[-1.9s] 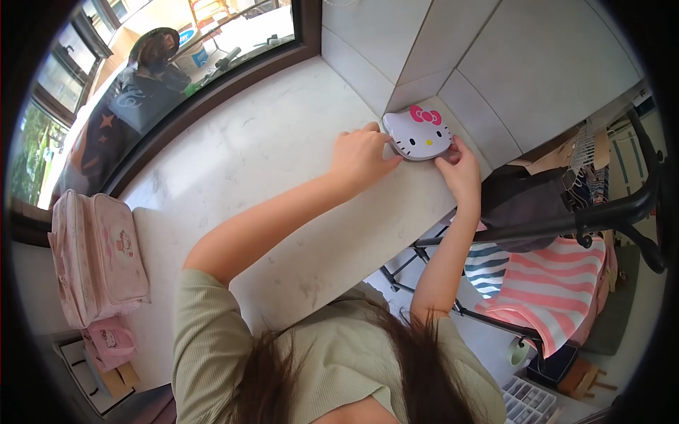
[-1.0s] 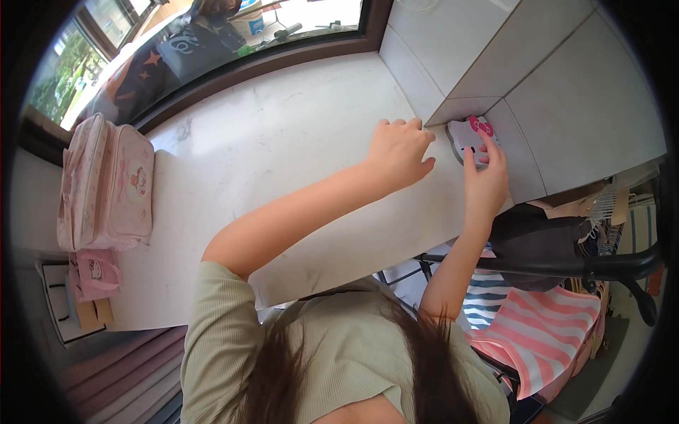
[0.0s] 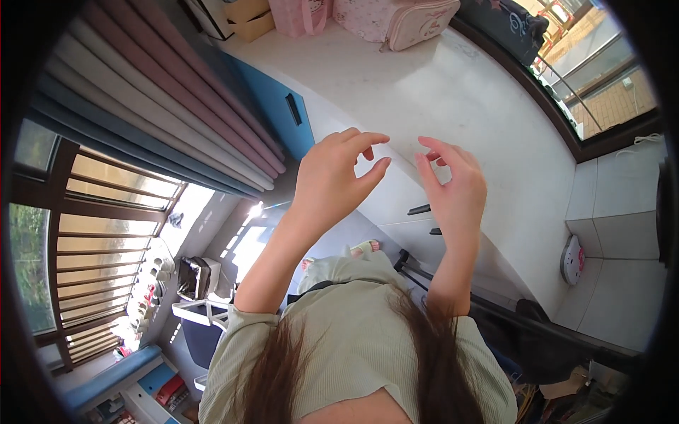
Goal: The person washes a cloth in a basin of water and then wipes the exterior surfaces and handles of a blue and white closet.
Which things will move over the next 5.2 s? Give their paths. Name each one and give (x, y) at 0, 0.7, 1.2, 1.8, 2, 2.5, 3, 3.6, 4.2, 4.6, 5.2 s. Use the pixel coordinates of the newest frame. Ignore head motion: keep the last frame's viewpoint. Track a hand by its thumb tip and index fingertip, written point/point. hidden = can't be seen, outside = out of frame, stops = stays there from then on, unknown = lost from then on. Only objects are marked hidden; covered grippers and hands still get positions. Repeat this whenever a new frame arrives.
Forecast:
small pink-grey cloth: (176, 219) (176, 219) (176, 219) (176, 219) (176, 219) (176, 219) (183, 225) (142, 262) (168, 371) (228, 415) outside
left hand: (382, 164)/(384, 143) (185, 265)/(180, 259) (176, 253)/(174, 249) (183, 248)/(183, 246) (187, 242)/(185, 243) (187, 228)/(179, 228) (175, 235)/(179, 235) (137, 268)/(143, 261) (154, 368)/(166, 365) outside outside
right hand: (424, 158)/(426, 144) (179, 251)/(175, 243) (171, 244)/(169, 241) (178, 232)/(177, 231) (186, 229)/(186, 229) (190, 214)/(187, 213) (185, 218)/(186, 218) (137, 260)/(143, 261) (159, 364)/(166, 362) (211, 414)/(218, 410) outside

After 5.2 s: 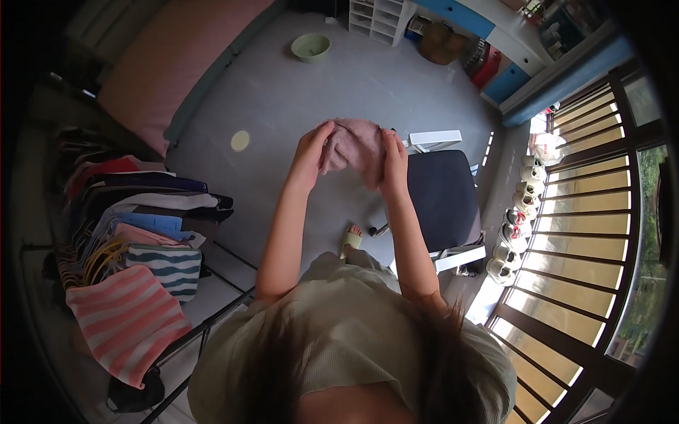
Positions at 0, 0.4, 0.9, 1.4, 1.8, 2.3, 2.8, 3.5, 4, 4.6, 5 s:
small pink-grey cloth: (353, 148) (321, 93) (282, 48) (278, 20) (281, 14) (279, 39) (285, 57) (286, 54) (281, 24) outside (272, 1)
light green plastic basin: (310, 47) (310, 47) (310, 47) (310, 47) (310, 47) (310, 47) (310, 47) (311, 49) (311, 21) (307, 2) (295, 12)
left hand: (329, 122)/(340, 126) (300, 76)/(312, 79) (265, 35)/(277, 43) (273, 14)/(283, 21) (280, 17)/(286, 20) (279, 38)/(281, 38) (288, 52)/(285, 55) (290, 52)/(290, 54) (288, 24)/(288, 25) outside/(289, 0) (287, 2)/(290, 4)
right hand: (387, 130)/(376, 129) (349, 81)/(344, 85) (308, 38)/(305, 42) (290, 16)/(287, 20) (285, 10)/(285, 11) (311, 34)/(311, 34) (326, 57)/(331, 54) (329, 58)/(332, 58) (333, 33)/(336, 33) (324, 22)/(331, 23) (293, 43)/(302, 44)

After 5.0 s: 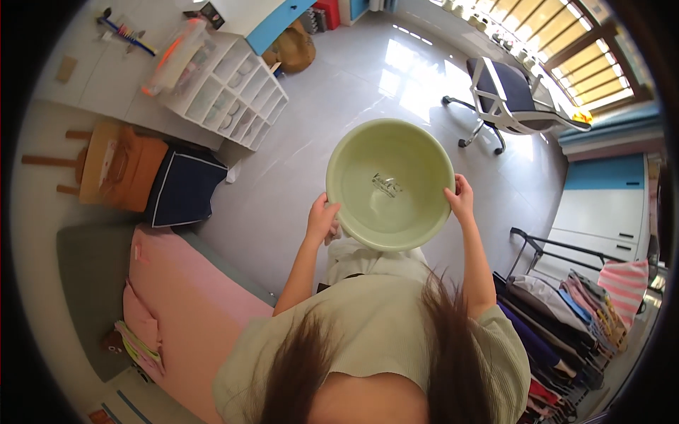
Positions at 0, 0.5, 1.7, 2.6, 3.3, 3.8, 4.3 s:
small pink-grey cloth: (333, 230) (412, 232) (572, 173) (587, 153) (573, 130) (539, 131) (519, 136)
light green plastic basin: (389, 184) (477, 211) (590, 200) (603, 168) (584, 132) (551, 129) (534, 133)
left hand: (338, 203)/(337, 199) (425, 207)/(424, 202) (582, 171)/(579, 169) (592, 148)/(589, 146) (573, 122)/(570, 122) (539, 124)/(537, 123) (522, 127)/(517, 125)
right hand: (446, 188)/(448, 177) (507, 225)/(511, 218) (585, 240)/(588, 239) (605, 196)/(607, 196) (591, 151)/(592, 150) (560, 142)/(561, 141) (545, 143)/(546, 142)

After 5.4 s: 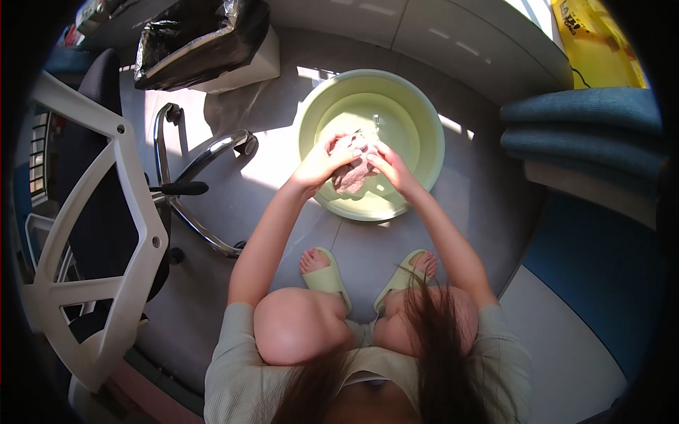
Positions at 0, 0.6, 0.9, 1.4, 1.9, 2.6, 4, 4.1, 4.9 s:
small pink-grey cloth: (353, 164) (368, 164) (371, 156) (366, 160) (370, 155) (367, 153) (372, 164) (371, 165) (365, 159)
left hand: (354, 148)/(352, 137) (353, 156)/(351, 137) (363, 146)/(363, 140) (355, 137)/(355, 126) (349, 142)/(344, 129) (364, 143)/(362, 143) (362, 154)/(352, 150) (362, 155)/(353, 147) (358, 159)/(352, 162)
right hand: (367, 158)/(364, 141) (381, 154)/(389, 153) (376, 140)/(376, 146) (366, 132)/(369, 137) (395, 141)/(392, 130) (384, 140)/(388, 145) (384, 153)/(392, 155) (384, 155)/(391, 154) (391, 174)/(395, 171)

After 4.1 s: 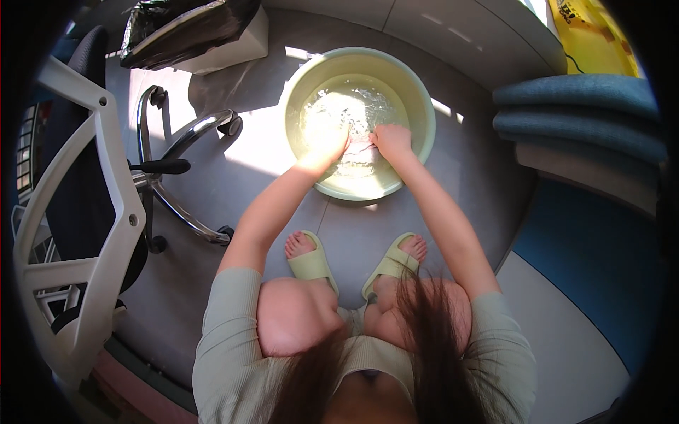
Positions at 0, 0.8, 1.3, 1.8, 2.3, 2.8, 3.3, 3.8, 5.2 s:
small pink-grey cloth: (360, 147) (353, 141) (356, 136) (360, 140) (351, 134) (353, 136) (354, 138) (356, 137) (364, 159)
left hand: (350, 137)/(341, 130) (346, 140)/(340, 144) (351, 144)/(351, 132) (355, 144)/(349, 130) (345, 142)/(350, 118) (344, 110)/(361, 105) (356, 122)/(357, 116) (350, 135)/(350, 112) (376, 144)/(368, 124)
right hand: (372, 138)/(379, 137) (380, 156)/(384, 153) (369, 154)/(376, 146) (378, 149)/(378, 143) (358, 142)/(369, 136) (367, 130)/(374, 118) (357, 149)/(362, 139) (372, 145)/(371, 138) (356, 171)/(376, 167)

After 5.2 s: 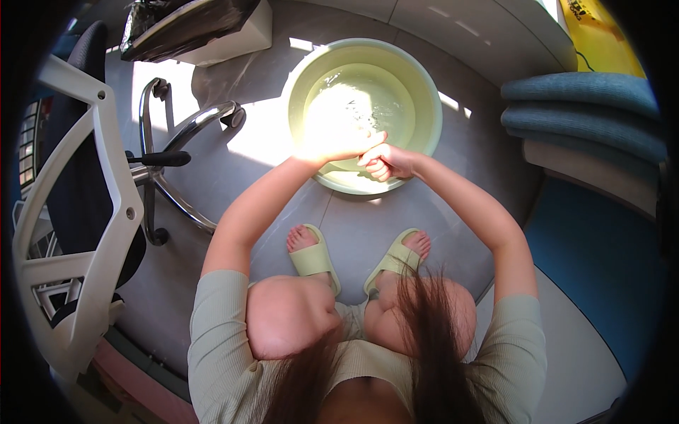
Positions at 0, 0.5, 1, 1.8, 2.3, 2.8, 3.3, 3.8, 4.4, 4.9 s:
small pink-grey cloth: (368, 152) (358, 139) (358, 142) (362, 136) (356, 96) (356, 117) (358, 113) (392, 79) hidden hidden
left hand: (381, 137)/(373, 116) (360, 132)/(363, 122) (363, 158)/(361, 151) (375, 126)/(369, 111) (350, 108)/(359, 85) (356, 136)/(358, 110) (364, 128)/(360, 100) (409, 77)/(404, 75) unknown
right hand: (360, 164)/(380, 160) (369, 140)/(362, 122) (362, 139)/(361, 136) (360, 160)/(350, 143) (375, 118)/(372, 106) (388, 133)/(377, 116) (376, 119)/(373, 104) (411, 38)/(407, 49) unknown

